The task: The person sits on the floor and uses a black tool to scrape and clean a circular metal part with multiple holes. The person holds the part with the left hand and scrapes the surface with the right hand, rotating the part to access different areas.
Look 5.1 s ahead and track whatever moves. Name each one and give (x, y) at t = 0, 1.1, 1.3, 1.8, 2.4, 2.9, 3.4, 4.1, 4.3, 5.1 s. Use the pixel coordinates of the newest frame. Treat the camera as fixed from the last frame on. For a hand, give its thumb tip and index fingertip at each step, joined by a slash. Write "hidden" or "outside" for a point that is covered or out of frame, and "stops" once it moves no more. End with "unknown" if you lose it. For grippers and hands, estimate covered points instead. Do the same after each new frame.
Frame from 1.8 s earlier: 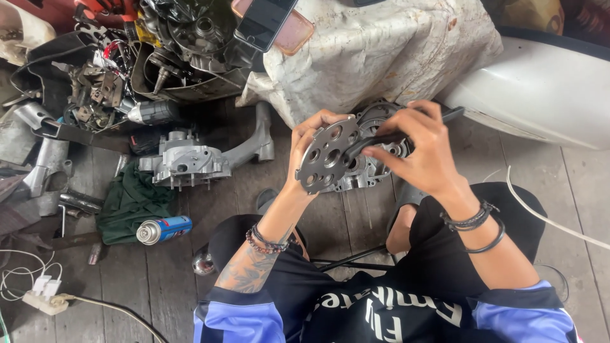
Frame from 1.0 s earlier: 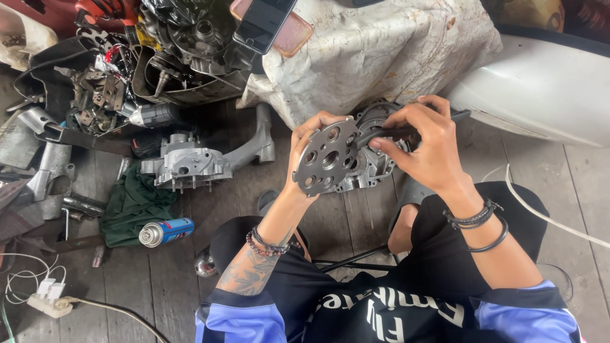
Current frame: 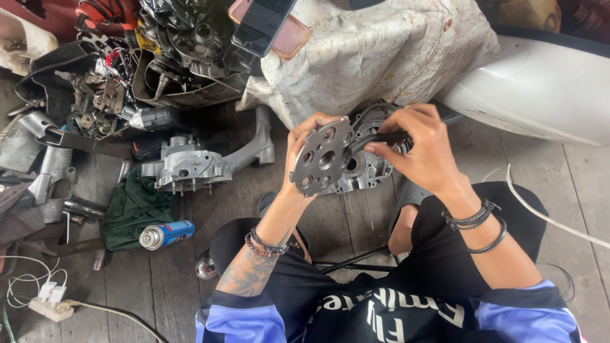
long black scraping tool: (396, 136) (366, 167) stops
left hand: (328, 134)/(350, 126) (318, 149)/(345, 126) (316, 146)/(341, 126) (317, 145)/(338, 128) (323, 144)/(344, 127) (316, 145)/(336, 127) (318, 145)/(337, 126) (316, 146)/(335, 127) (318, 146)/(338, 128) (320, 142)/(338, 126)
right hand: (366, 148)/(382, 134) (358, 142)/(357, 164) (354, 143)/(355, 167) (352, 144)/(355, 167) (353, 143)/(356, 165) (347, 149)/(351, 170) (351, 144)/(354, 166) (347, 147)/(352, 167) stops

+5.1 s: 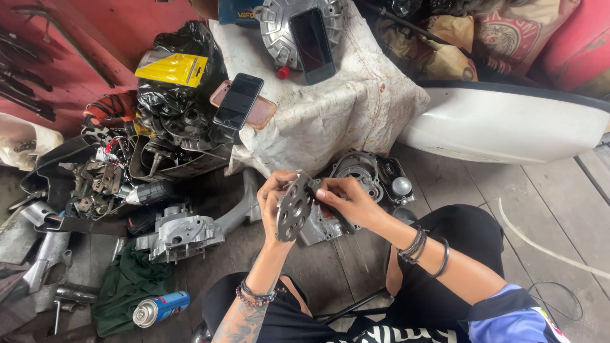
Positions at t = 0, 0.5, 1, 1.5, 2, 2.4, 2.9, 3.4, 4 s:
long black scraping tool: (335, 210) (332, 209) (335, 208) (334, 210) (335, 200) (336, 200) (339, 198) (338, 196) (340, 193)
right hand: (313, 193)/(322, 209) (312, 194)/(322, 210) (314, 190)/(323, 206) (311, 196)/(320, 210) (314, 188)/(322, 203) (316, 191)/(323, 200) (318, 191)/(326, 197) (314, 200)/(324, 205) (318, 194)/(326, 198)

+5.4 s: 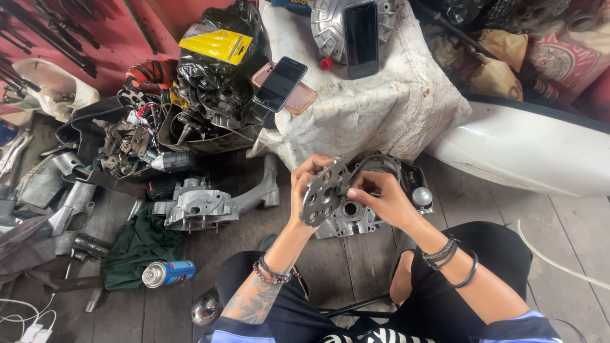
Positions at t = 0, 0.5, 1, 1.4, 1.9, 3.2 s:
long black scraping tool: (368, 192) (374, 184) (369, 192) (372, 191) (373, 193) (391, 173)
right hand: (345, 193)/(353, 199) (353, 181)/(361, 189) (345, 192)/(354, 197) (345, 190)/(355, 196) (348, 191)/(356, 196) (365, 187)/(373, 174)

